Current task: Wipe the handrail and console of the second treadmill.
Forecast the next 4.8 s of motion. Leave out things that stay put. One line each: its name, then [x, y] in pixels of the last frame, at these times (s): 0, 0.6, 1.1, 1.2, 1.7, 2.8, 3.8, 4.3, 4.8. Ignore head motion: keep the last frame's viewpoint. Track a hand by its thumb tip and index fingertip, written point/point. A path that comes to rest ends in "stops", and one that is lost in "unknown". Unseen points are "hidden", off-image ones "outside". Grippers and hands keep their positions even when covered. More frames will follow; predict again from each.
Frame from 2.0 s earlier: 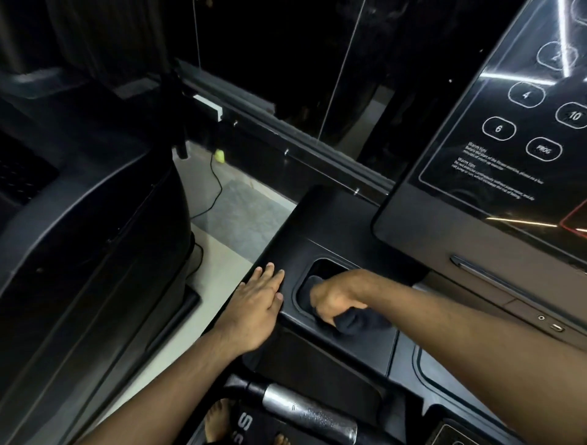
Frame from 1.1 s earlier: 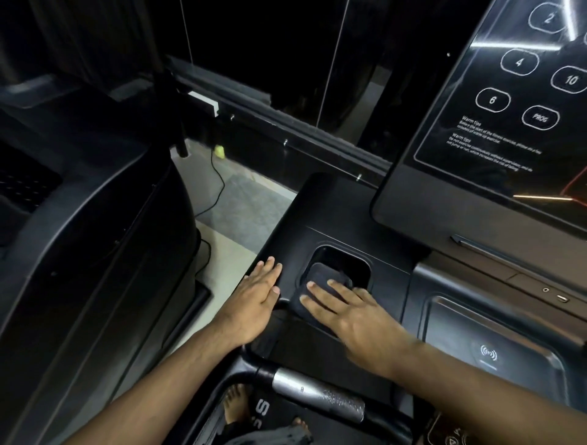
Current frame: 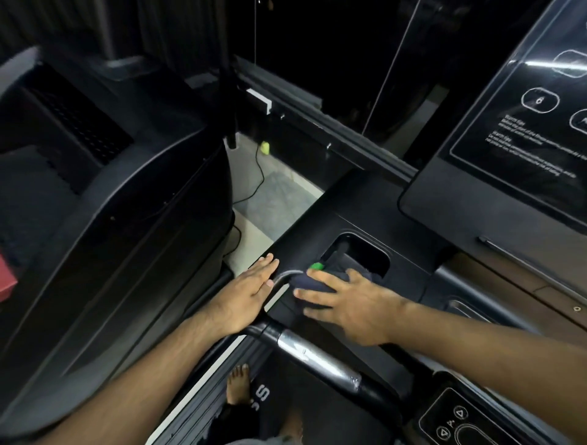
dark navy cleaning cloth: [326, 283] [295, 269] [334, 275] [342, 282] [276, 315] [336, 359] [338, 375] [323, 363] [360, 372]
left hand: [270, 279]/[276, 256] [254, 283]/[261, 264] [257, 287]/[262, 265] [256, 293]/[259, 269] [244, 309]/[250, 283] [237, 325]/[248, 290] stops
right hand: [339, 321]/[300, 305] [300, 308]/[278, 310] [336, 319]/[303, 303] [341, 323]/[317, 312] [273, 328]/[282, 309] [291, 378]/[312, 319] [310, 408]/[289, 370] [300, 399]/[267, 351] [337, 360]/[299, 344]

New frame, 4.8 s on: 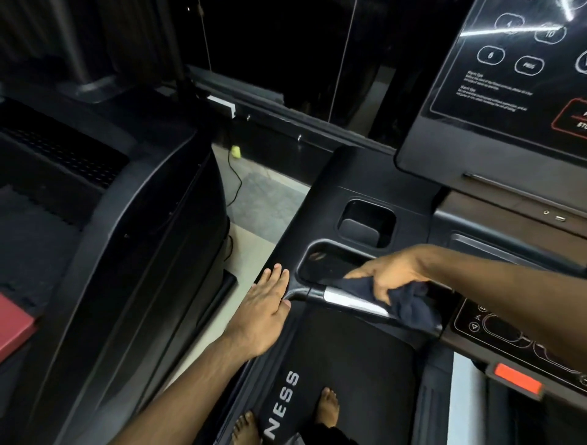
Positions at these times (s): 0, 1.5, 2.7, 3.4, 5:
dark navy cleaning cloth: [399, 299] [319, 318] [256, 365] [262, 358] outside
left hand: [288, 295]/[286, 263] [280, 298]/[285, 272] [265, 323]/[268, 298] [257, 343]/[257, 315] [206, 428]/[221, 384]
right hand: [378, 295]/[342, 295] [324, 305]/[355, 315] [275, 319]/[294, 306] [282, 314]/[289, 303] [232, 409]/[250, 376]

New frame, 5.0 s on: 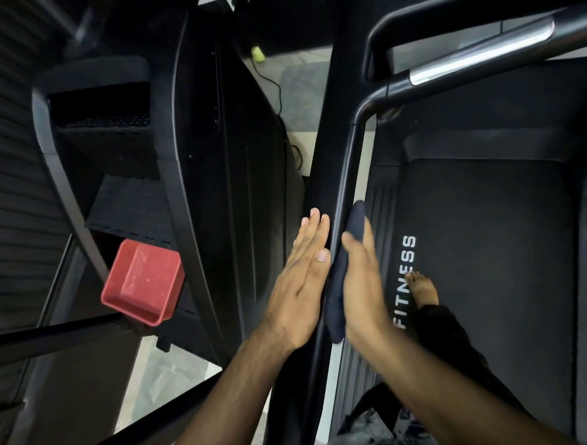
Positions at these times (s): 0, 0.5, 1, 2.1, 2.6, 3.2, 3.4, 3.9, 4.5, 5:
dark navy cleaning cloth: [341, 273] [333, 323] [324, 378] [335, 367] [340, 340] [349, 269] [346, 289] [360, 198] [351, 190] [266, 335]
left hand: [322, 248]/[322, 216] [321, 290]/[321, 251] [306, 335]/[307, 292] [301, 391]/[302, 337] [314, 342]/[307, 297] [327, 283]/[320, 242] [329, 261]/[320, 221] [345, 208]/[333, 171] [326, 193]/[320, 170] [271, 388]/[280, 376]

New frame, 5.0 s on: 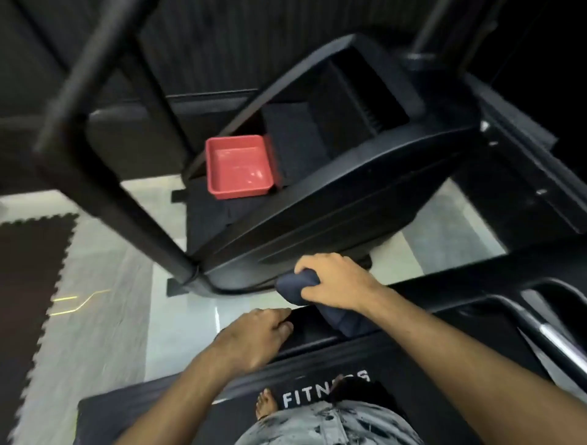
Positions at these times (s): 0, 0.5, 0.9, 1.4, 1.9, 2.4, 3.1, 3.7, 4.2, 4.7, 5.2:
dark navy cleaning cloth: [321, 301] [283, 332] [284, 336] [275, 323] [280, 325] [309, 324] [327, 311] [353, 304] [383, 292] [403, 292] [410, 291]
left hand: [291, 320]/[293, 322] [248, 340]/[234, 312] [247, 340]/[229, 316] [241, 340]/[226, 318] [250, 329]/[241, 314] [269, 319]/[268, 304] [294, 315]/[291, 301] [329, 313]/[317, 296] [355, 304]/[337, 291] [377, 300]/[357, 284] [391, 297]/[373, 280]
right hand: [306, 291]/[300, 278] [250, 333]/[233, 319] [236, 316]/[239, 310] [231, 315]/[223, 322] [257, 313]/[249, 310] [278, 300]/[279, 304] [300, 298]/[303, 298] [325, 292]/[328, 293] [352, 287]/[356, 288] [373, 274]/[380, 282] [388, 281]/[387, 280]

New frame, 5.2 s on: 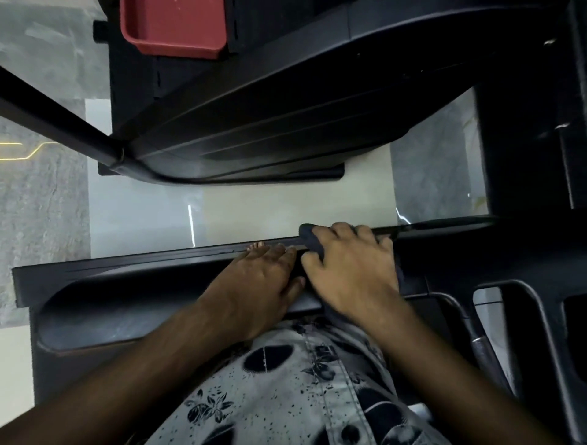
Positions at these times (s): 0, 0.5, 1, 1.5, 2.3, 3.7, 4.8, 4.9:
dark navy cleaning cloth: [341, 261] [386, 256] [410, 251] [430, 247] [490, 243] [539, 239] [568, 243] outside
left hand: [307, 276]/[298, 240] [338, 267]/[328, 237] [376, 262]/[365, 232] [399, 258]/[380, 228] [441, 255]/[418, 226] [510, 242]/[488, 218] [558, 234]/[541, 219] [560, 234]/[539, 222]
right hand: [315, 247]/[320, 237] [354, 225]/[362, 228] [380, 218]/[381, 224] [398, 228]/[393, 223] [452, 215]/[446, 213] [514, 201]/[508, 210] [553, 203]/[551, 206] [585, 197]/outside

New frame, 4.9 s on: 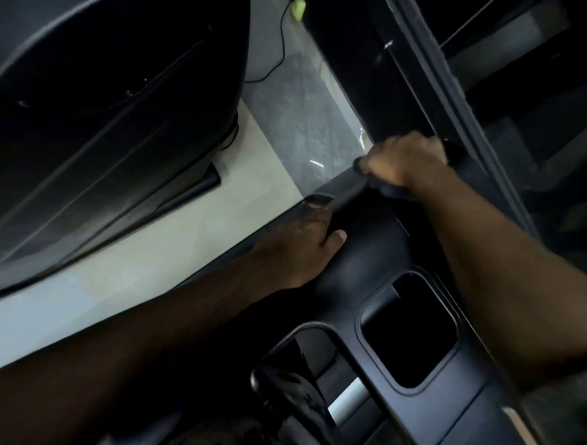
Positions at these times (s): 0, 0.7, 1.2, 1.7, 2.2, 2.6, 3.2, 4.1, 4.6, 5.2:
dark navy cleaning cloth: [390, 182] [489, 211] [389, 217] outside outside outside outside outside outside outside
left hand: [342, 232]/[331, 216] [378, 225]/[370, 189] [352, 258]/[363, 226] outside outside outside outside outside outside outside
right hand: [370, 160]/[382, 157] [485, 176]/[521, 179] [382, 231]/[379, 203] outside outside outside outside outside outside outside

